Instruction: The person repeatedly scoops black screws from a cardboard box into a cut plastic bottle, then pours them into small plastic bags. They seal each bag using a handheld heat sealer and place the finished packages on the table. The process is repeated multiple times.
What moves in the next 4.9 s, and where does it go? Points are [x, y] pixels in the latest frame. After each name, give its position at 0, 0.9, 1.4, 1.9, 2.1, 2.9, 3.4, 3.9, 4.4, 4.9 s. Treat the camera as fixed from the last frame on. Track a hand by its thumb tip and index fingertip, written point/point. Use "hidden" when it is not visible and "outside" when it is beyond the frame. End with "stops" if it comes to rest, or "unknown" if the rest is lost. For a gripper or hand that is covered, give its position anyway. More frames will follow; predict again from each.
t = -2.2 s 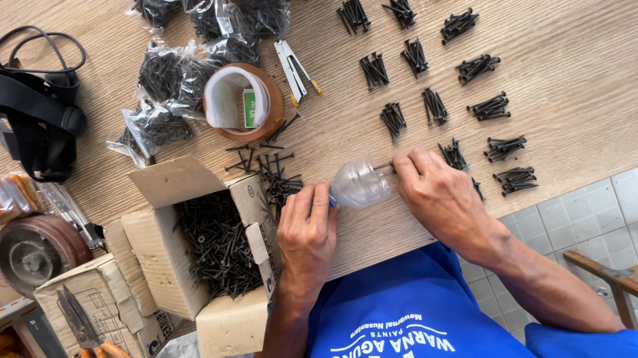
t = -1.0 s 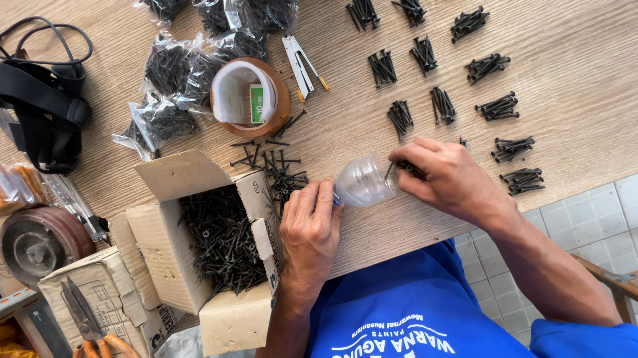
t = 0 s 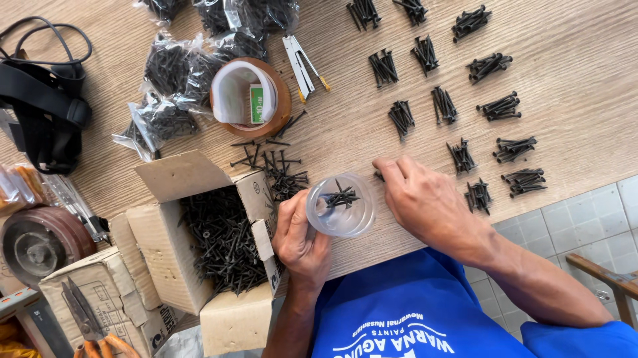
cut clear plastic bottle funnel: [340, 206] [307, 258] [325, 256] [324, 244] [320, 248] [354, 170] [356, 174] [366, 193] [312, 245] [389, 243]
bunch of black screws: [340, 197] [314, 237] [320, 234] hidden hidden hidden hidden hidden hidden hidden
bunch of black screws: [401, 117] [401, 117] [401, 117] [401, 117] [401, 117] [395, 146] [397, 154] [372, 184] hidden hidden
left hand: [325, 206]/[314, 191] [346, 220]/[317, 211] [339, 229]/[318, 211] [272, 245]/[310, 210] [274, 245]/[309, 211] [337, 195]/[319, 174] [340, 197]/[326, 177] [351, 202]/[337, 181] [348, 221]/[325, 198] [357, 245]/[348, 218]
right hand: [392, 181]/[378, 163] [400, 207]/[403, 186] [397, 227]/[393, 212] [393, 237]/[403, 211] [427, 159]/[430, 145] [400, 156]/[414, 147] [403, 165]/[416, 155] [402, 192]/[394, 166] [481, 185]/[483, 167] [470, 210]/[494, 202]

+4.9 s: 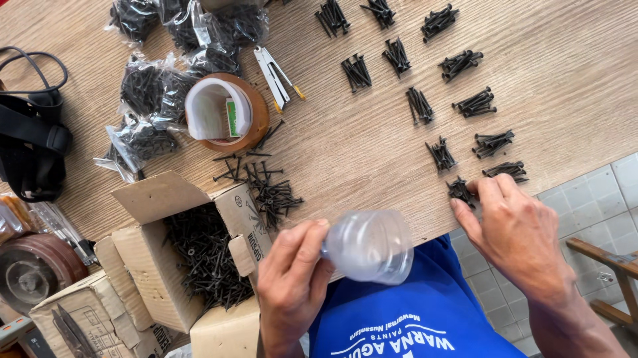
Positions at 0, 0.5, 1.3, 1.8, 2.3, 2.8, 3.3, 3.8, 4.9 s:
cut clear plastic bottle funnel: [367, 247] [369, 212] [369, 212] [370, 212] [371, 226] [292, 282] [360, 202] [367, 190] [314, 250]
bunch of black screws: [461, 191] [417, 203] [415, 198] [407, 209] [377, 213] hidden hidden hidden hidden
bunch of black screws: [440, 154] [440, 154] [440, 154] [440, 154] [440, 154] [440, 154] [421, 161] [423, 163] hidden
left hand: [336, 252]/[324, 225] [346, 236]/[337, 216] [343, 232]/[337, 211] [345, 230]/[338, 211] [351, 226]/[343, 203] [340, 227]/[306, 223] [343, 223]/[326, 199] [354, 208]/[337, 191] [308, 223]/[306, 211]
right hand: [454, 205]/[477, 196] [411, 212]/[426, 203] [415, 210]/[426, 201] [406, 222]/[412, 210] [426, 218]/[423, 205] [430, 170]/[455, 148] [425, 169]/[439, 166] [425, 172]/[432, 165] [405, 188]/[413, 177]

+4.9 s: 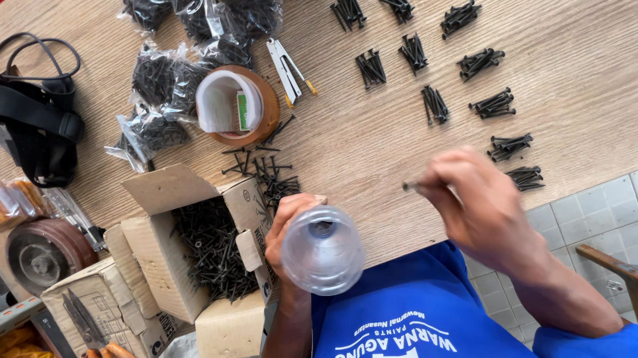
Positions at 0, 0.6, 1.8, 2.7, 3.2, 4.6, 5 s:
cut clear plastic bottle funnel: [322, 250] [279, 249] [348, 94] stops
small clear plastic bag: hidden [341, 213] [327, 200] [342, 198] [337, 196] [345, 207] [346, 203]
left hand: [317, 222]/[316, 209] [273, 240]/[297, 202] [321, 211]/[323, 207] [330, 196]/[329, 192] [313, 200]/[327, 190] [331, 210]/[331, 205] [330, 197]/[331, 192]
right hand: [418, 191]/[428, 180] [395, 237]/[385, 207] [355, 124]/[362, 103] [356, 179]/[352, 166] [352, 194]/[343, 181] [358, 202]/[360, 199] [364, 187]/[363, 179]

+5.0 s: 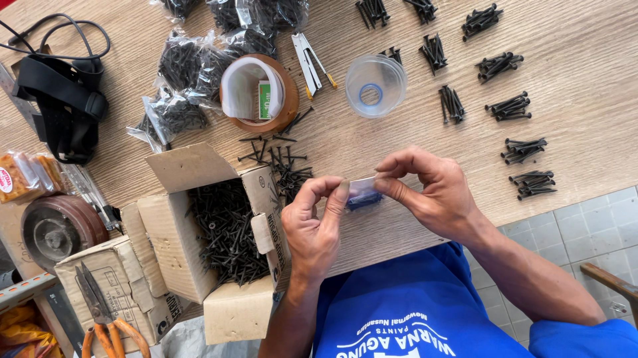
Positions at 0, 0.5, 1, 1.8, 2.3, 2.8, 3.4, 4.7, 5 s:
small clear plastic bag: [362, 194] [356, 198] [361, 199] [360, 201] [356, 204] [356, 200] [362, 199] [350, 206] [365, 201]
metal stapler with yellow tips: [312, 64] [312, 64] [312, 64] [312, 64] [314, 63] [316, 63] [398, 178] [389, 174] [414, 142]
left hand: [347, 187]/[348, 182] [336, 190]/[340, 181] [356, 201]/[354, 195] [346, 188]/[349, 192] [342, 194]/[345, 192] [342, 190]/[345, 190] [353, 192]/[354, 190] [376, 203]/[359, 184] [368, 197]/[349, 173]
right hand: [380, 180]/[380, 172] [370, 196]/[365, 186] [372, 196]/[371, 192] [362, 168]/[360, 166] [299, 61]/[299, 47] [319, 78]/[294, 59] [401, 193]/[395, 162] [388, 185]/[387, 162] [411, 147]/[416, 129]

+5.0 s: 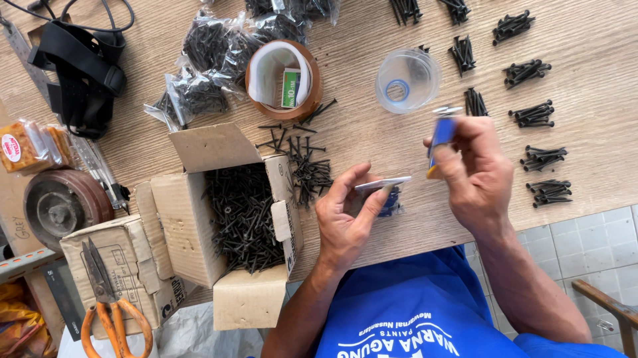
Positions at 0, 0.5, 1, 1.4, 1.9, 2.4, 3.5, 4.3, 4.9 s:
small clear plastic bag: [384, 196] [380, 194] [409, 195] [404, 188] [409, 195] [404, 192] [484, 137] outside outside
metal stapler with yellow tips: [442, 139] [407, 156] stops
left hand: [387, 192]/[369, 166] [350, 174]/[341, 167] [394, 227]/[401, 167] [405, 207]/[397, 184] [405, 200]/[394, 172] [419, 216]/[399, 202] [490, 156]/[477, 140] [555, 72]/[520, 30] [487, 165]/[476, 137]
right hand: [437, 145]/[442, 127] [383, 223]/[401, 157] [420, 209]/[419, 177] [425, 199]/[418, 152] [392, 220]/[386, 192] [404, 207]/[393, 172] [487, 149]/[471, 130] outside outside

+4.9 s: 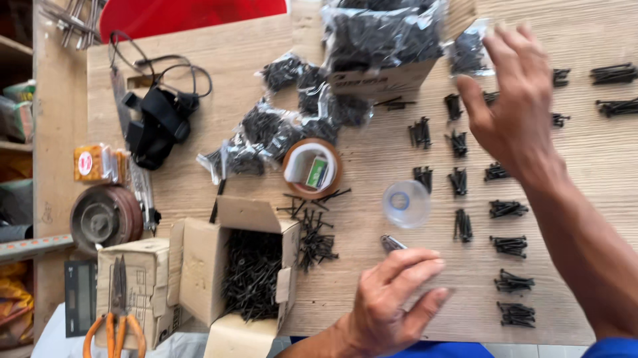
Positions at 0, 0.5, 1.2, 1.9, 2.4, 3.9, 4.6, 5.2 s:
cut clear plastic bottle funnel: [406, 204] [406, 204] [404, 201] [403, 199] [427, 260] [400, 281] [392, 271] [395, 272]
small clear plastic bag: hidden hidden [316, 243] [365, 291] [371, 292] [362, 301] [362, 296] [390, 309]
left hand: [444, 290]/[440, 265] [342, 308]/[340, 291] [324, 324]/[287, 293] [366, 291]/[358, 291] [374, 301]/[359, 297] [392, 318]/[378, 287] [394, 306]/[380, 291] [387, 308]/[381, 289]
right hand: [460, 78]/[487, 33] [324, 183]/[327, 179] [339, 271]/[332, 266] [392, 233]/[394, 212] [461, 291]/[454, 280] [421, 312]/[420, 302] [400, 294]/[389, 262] [407, 292]/[393, 257]

